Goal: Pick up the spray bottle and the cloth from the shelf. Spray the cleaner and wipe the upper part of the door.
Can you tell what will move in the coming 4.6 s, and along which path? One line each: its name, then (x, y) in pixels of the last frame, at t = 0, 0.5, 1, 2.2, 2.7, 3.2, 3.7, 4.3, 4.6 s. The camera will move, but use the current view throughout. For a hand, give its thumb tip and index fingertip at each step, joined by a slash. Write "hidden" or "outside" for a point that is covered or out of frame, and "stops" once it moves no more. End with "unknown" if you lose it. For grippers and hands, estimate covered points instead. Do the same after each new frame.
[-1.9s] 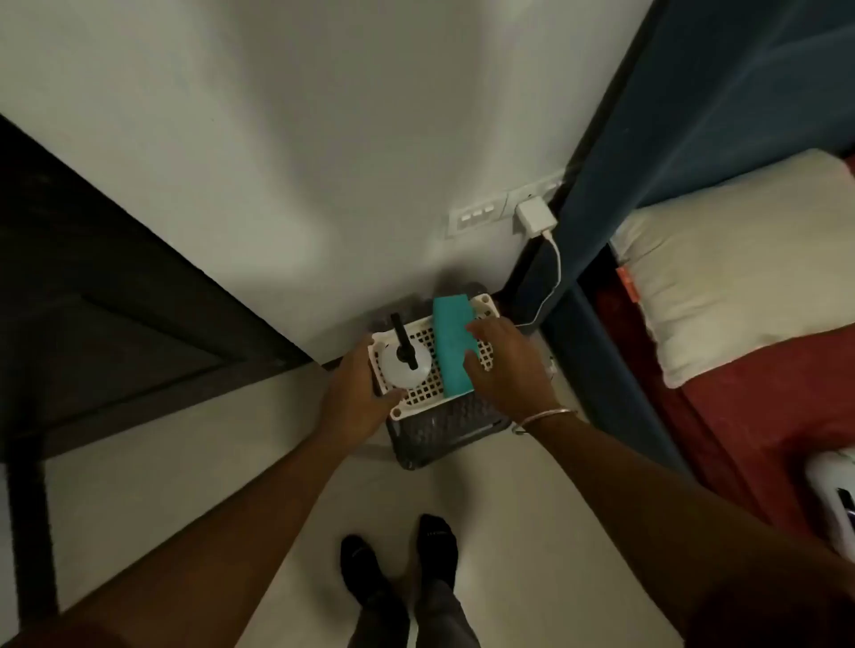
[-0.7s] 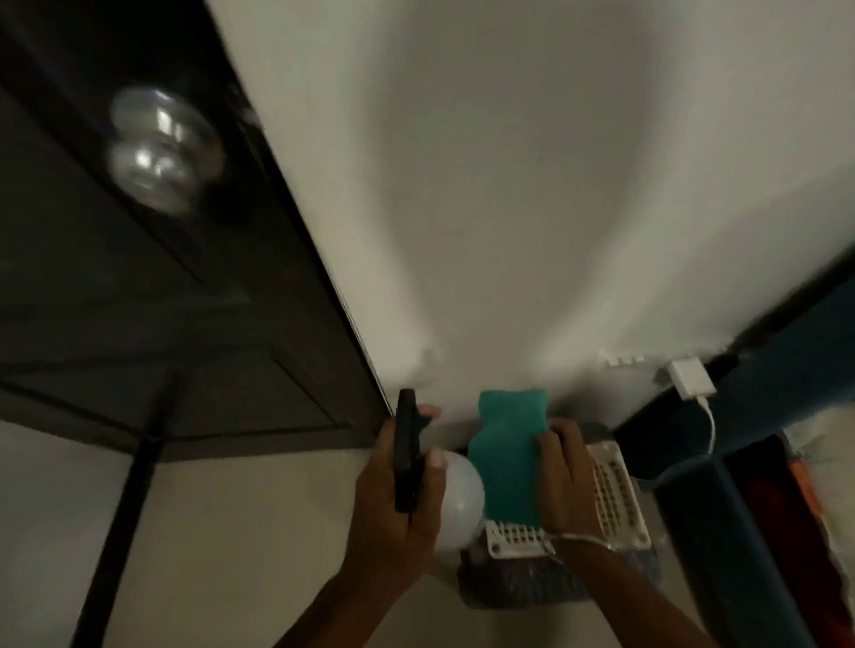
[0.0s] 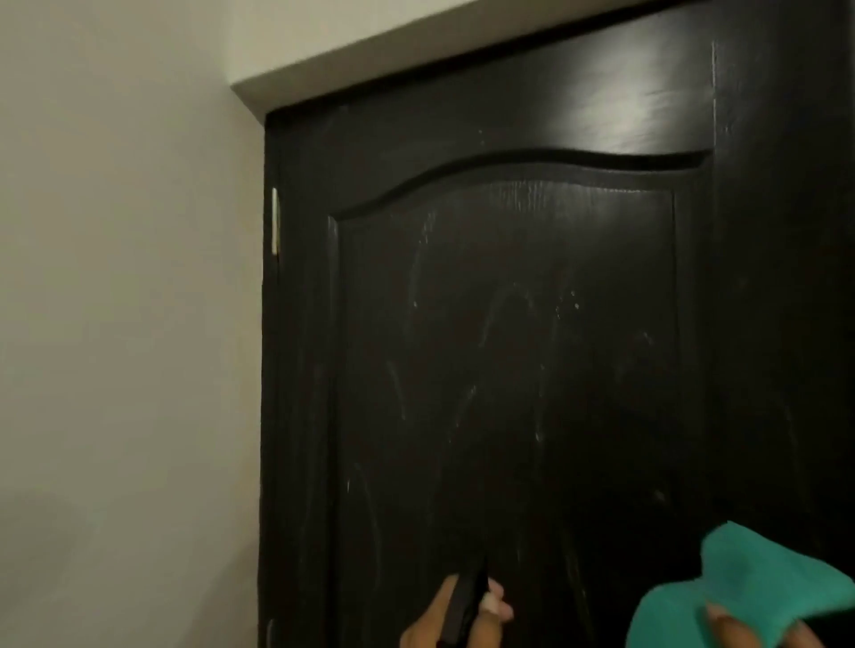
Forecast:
white spray bottle with black nozzle: outside (365, 340) (342, 272) (440, 248) (511, 246) (583, 239) (497, 250) (402, 265) (372, 276)
teal cleaning cloth: outside (563, 291) (486, 154) (606, 99) (708, 101) (773, 99) (684, 137) (623, 111) (535, 103)

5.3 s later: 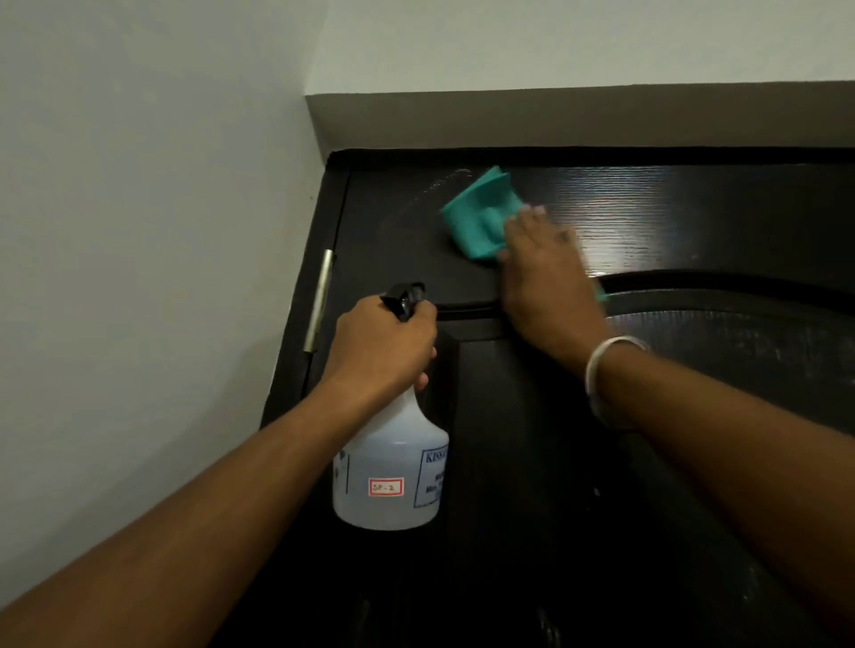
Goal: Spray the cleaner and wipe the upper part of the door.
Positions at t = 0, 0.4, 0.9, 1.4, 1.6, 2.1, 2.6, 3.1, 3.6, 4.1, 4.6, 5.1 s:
white spray bottle with black nozzle: (391, 438) (365, 427) (340, 439) (328, 461) (348, 458) (346, 474) (438, 535) (789, 624) outside outside outside outside
teal cleaning cloth: (501, 227) (566, 169) (410, 199) (359, 215) (595, 150) (426, 325) (586, 286) outside outside outside outside (706, 368)
left hand: (427, 296)/(435, 323) (385, 286)/(394, 320) (376, 292)/(382, 326) (372, 302)/(374, 335) (381, 297)/(385, 336) (366, 310)/(372, 324) (476, 361)/(478, 387) (797, 400)/(798, 439) outside outside (684, 540)/(633, 545) (525, 572)/(522, 590)
right hand: (508, 257)/(509, 223) (583, 213)/(584, 193) (448, 219)/(428, 206) (378, 238)/(356, 219) (611, 198)/(590, 175) (407, 371)/(374, 354) (570, 311)/(566, 292) outside outside outside outside (716, 386)/(711, 352)

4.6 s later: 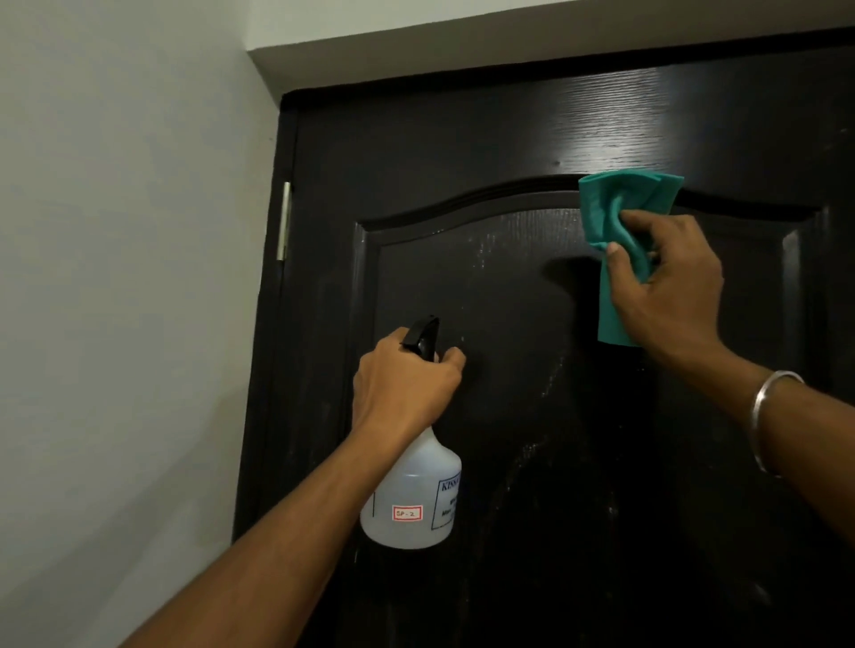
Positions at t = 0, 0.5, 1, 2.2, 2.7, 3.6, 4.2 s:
white spray bottle with black nozzle: (413, 462) (362, 479) (299, 516) (264, 538) (389, 519) (497, 557) (519, 595)
teal cleaning cloth: (624, 240) (536, 251) (457, 215) (365, 259) (724, 268) (571, 407) hidden
left hand: (458, 345)/(438, 351) (388, 370)/(385, 379) (321, 411)/(323, 420) (280, 447)/(281, 459) (399, 432)/(393, 437) (499, 456)/(509, 466) (515, 481)/(529, 488)
right hand: (615, 248)/(627, 217) (538, 263)/(543, 240) (456, 217)/(465, 206) (372, 270)/(372, 252) (729, 265)/(756, 250) (582, 425)/(566, 405) (510, 525)/(498, 512)

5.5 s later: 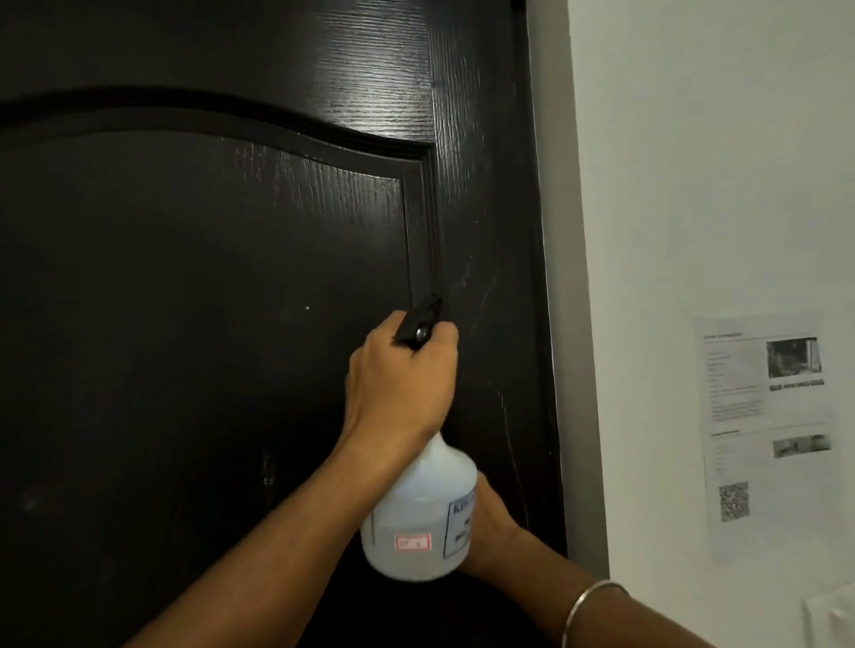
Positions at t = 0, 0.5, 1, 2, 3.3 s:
white spray bottle with black nozzle: (421, 477) (437, 412) (399, 444) outside outside
teal cleaning cloth: hidden (369, 462) (487, 200) (399, 480) (221, 505)
left hand: (446, 327)/(453, 350) (457, 269)/(459, 302) (434, 305)/(436, 326) (298, 515)/(306, 527) outside

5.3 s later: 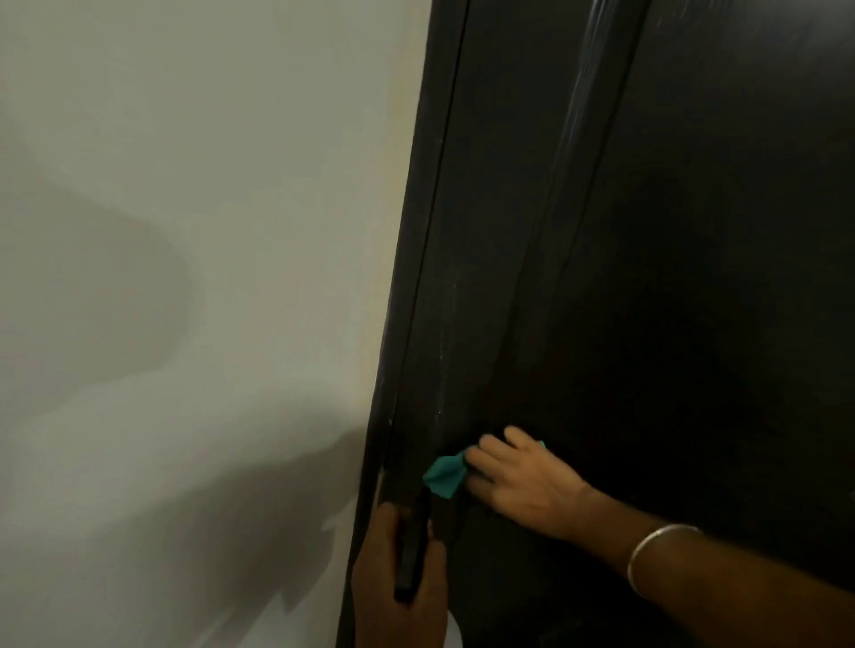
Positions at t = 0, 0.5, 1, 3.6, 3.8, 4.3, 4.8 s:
white spray bottle with black nozzle: (422, 599) (402, 647) outside hidden outside outside outside
teal cleaning cloth: (450, 473) (416, 439) (464, 306) hidden outside outside outside
left hand: (428, 511)/(416, 500) (414, 567)/(413, 553) (439, 640)/(440, 645) unknown
right hand: (500, 505)/(473, 482) (450, 457)/(445, 446) (505, 312)/(493, 298) unknown

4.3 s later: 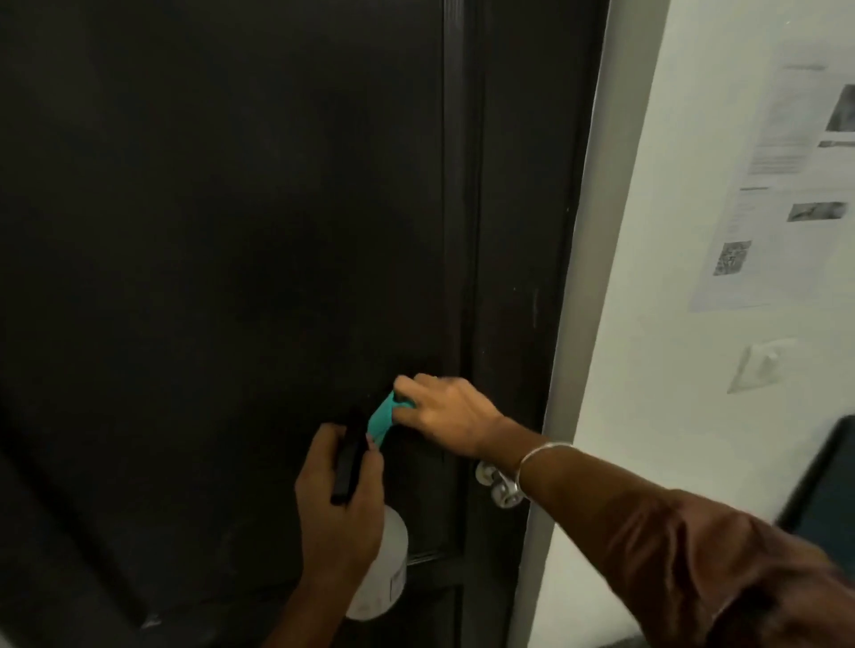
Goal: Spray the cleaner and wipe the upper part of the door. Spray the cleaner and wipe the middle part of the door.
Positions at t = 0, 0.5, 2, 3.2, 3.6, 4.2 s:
white spray bottle with black nozzle: (374, 542) (419, 565) outside outside outside outside
teal cleaning cloth: (386, 417) (504, 369) (482, 250) (375, 390) (335, 376) (332, 447)
left hand: (372, 444)/(381, 431) (411, 475)/(422, 469) (362, 574)/(368, 570) (311, 618)/(311, 623) outside outside
right hand: (410, 421)/(393, 410) (516, 384)/(512, 360) (499, 259)/(496, 246) (379, 405)/(380, 393) (350, 373)/(354, 363) (346, 465)/(351, 442)

